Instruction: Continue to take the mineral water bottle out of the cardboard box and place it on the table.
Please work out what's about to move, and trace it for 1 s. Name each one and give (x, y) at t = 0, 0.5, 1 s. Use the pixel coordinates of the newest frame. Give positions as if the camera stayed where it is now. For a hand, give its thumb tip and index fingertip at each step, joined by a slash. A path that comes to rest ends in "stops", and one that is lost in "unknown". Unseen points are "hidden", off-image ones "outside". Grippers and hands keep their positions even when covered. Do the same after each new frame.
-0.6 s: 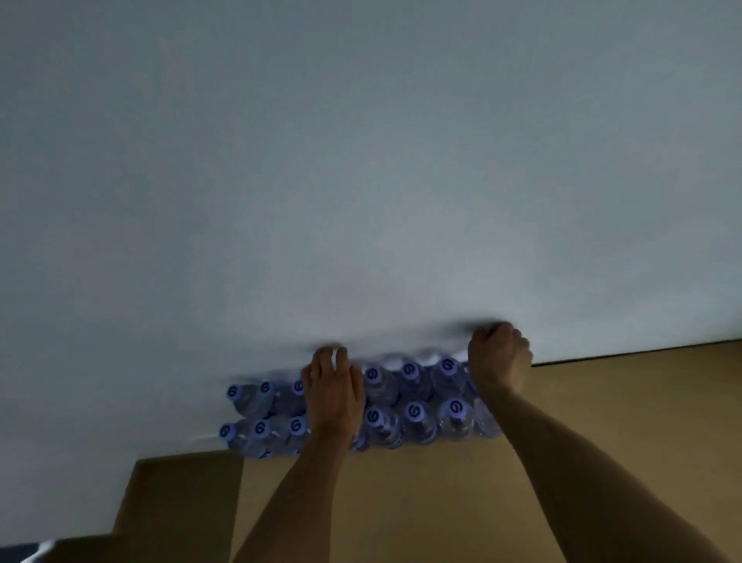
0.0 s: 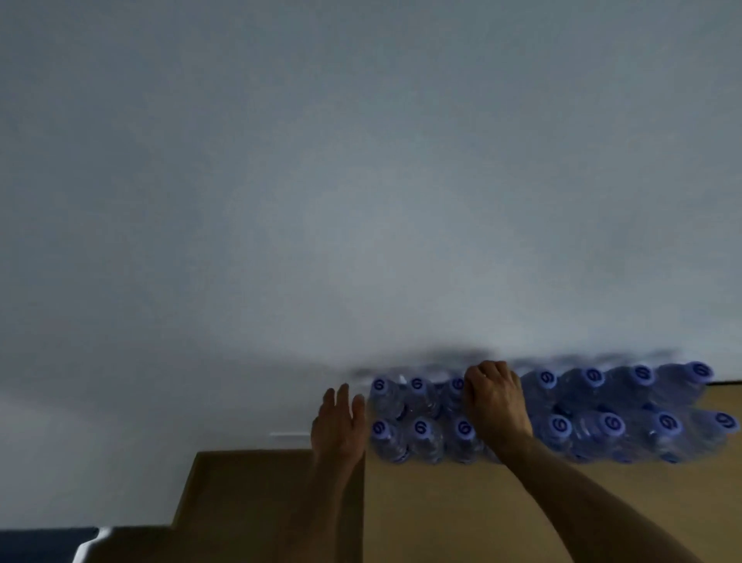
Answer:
left hand: (356, 398)/(342, 385) (370, 381)/(396, 393) (358, 375)/(365, 391)
right hand: (476, 396)/(478, 395) (490, 379)/(490, 384) (516, 367)/(515, 370)

